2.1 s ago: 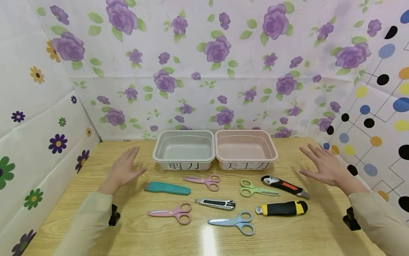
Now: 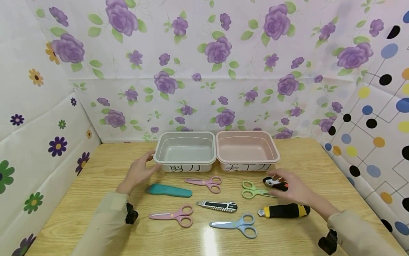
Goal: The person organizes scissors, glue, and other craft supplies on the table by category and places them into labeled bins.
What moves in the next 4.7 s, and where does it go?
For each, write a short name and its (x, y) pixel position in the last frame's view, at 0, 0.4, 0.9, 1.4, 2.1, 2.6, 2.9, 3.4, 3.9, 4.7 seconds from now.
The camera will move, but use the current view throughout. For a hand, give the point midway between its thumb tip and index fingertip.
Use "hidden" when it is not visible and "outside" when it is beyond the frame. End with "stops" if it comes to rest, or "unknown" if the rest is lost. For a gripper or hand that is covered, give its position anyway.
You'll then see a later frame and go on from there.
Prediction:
blue scissors: (237, 225) (237, 225) (237, 225) (237, 225) (237, 224) (238, 225) (239, 222) (237, 217) (236, 211) (226, 186)
right hand: (264, 182) (256, 200) (247, 212) (244, 218) (242, 222) (243, 223) (243, 221) (242, 214) (242, 207) (231, 184)

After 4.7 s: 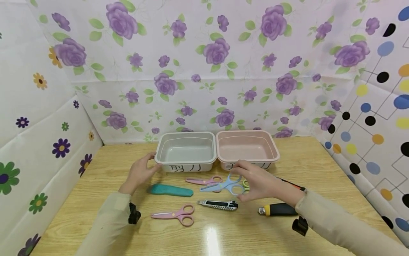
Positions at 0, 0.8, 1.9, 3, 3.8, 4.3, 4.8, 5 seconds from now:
blue scissors: (226, 185) (215, 155) (204, 147) (202, 152) (198, 153) (190, 159) stops
right hand: (231, 182) (219, 154) (208, 146) (202, 148) (199, 149) (197, 147) (201, 148) (204, 148)

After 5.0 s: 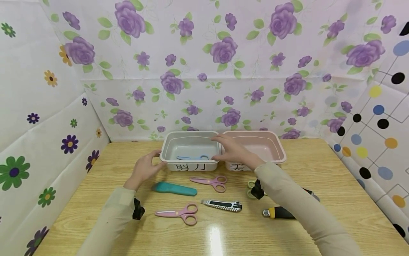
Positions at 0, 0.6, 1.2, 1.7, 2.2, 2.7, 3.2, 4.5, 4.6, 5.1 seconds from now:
green scissors: (253, 190) (253, 190) (253, 190) (253, 190) (253, 190) (253, 190) (264, 191) (258, 191) (257, 191) (254, 190)
right hand: (209, 148) (218, 156) (234, 170) (249, 181) (264, 189) (272, 193) (267, 192) (265, 193) (264, 192) (262, 190)

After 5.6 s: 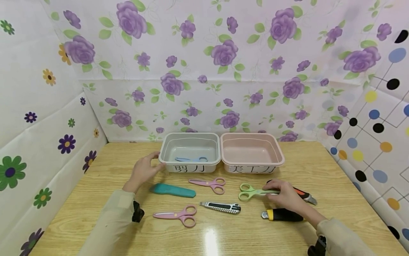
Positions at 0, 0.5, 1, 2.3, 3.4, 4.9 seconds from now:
green scissors: (256, 192) (255, 191) (254, 189) (244, 176) (227, 158) (218, 150)
right hand: (260, 191) (258, 189) (257, 187) (247, 173) (230, 155) (221, 147)

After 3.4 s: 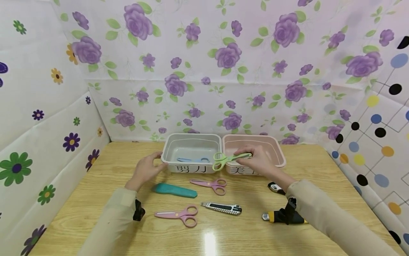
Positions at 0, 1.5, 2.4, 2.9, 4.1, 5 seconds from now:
green scissors: (229, 159) (220, 151) (216, 154) (186, 161) stops
right hand: (232, 157) (223, 148) (218, 152) (218, 153) (223, 156) (222, 180)

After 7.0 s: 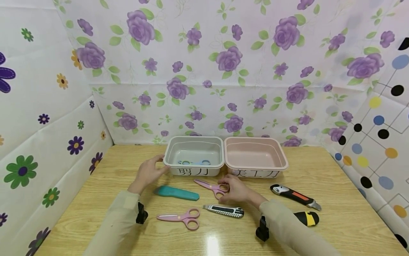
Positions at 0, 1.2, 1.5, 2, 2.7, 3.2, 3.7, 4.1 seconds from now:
pink scissors: (213, 188) (216, 188) (216, 189) (217, 188) (220, 187) (221, 184) (222, 181) (222, 177)
right hand: (216, 190) (218, 190) (218, 188) (220, 186) (222, 184) (224, 181) (224, 178) (224, 175)

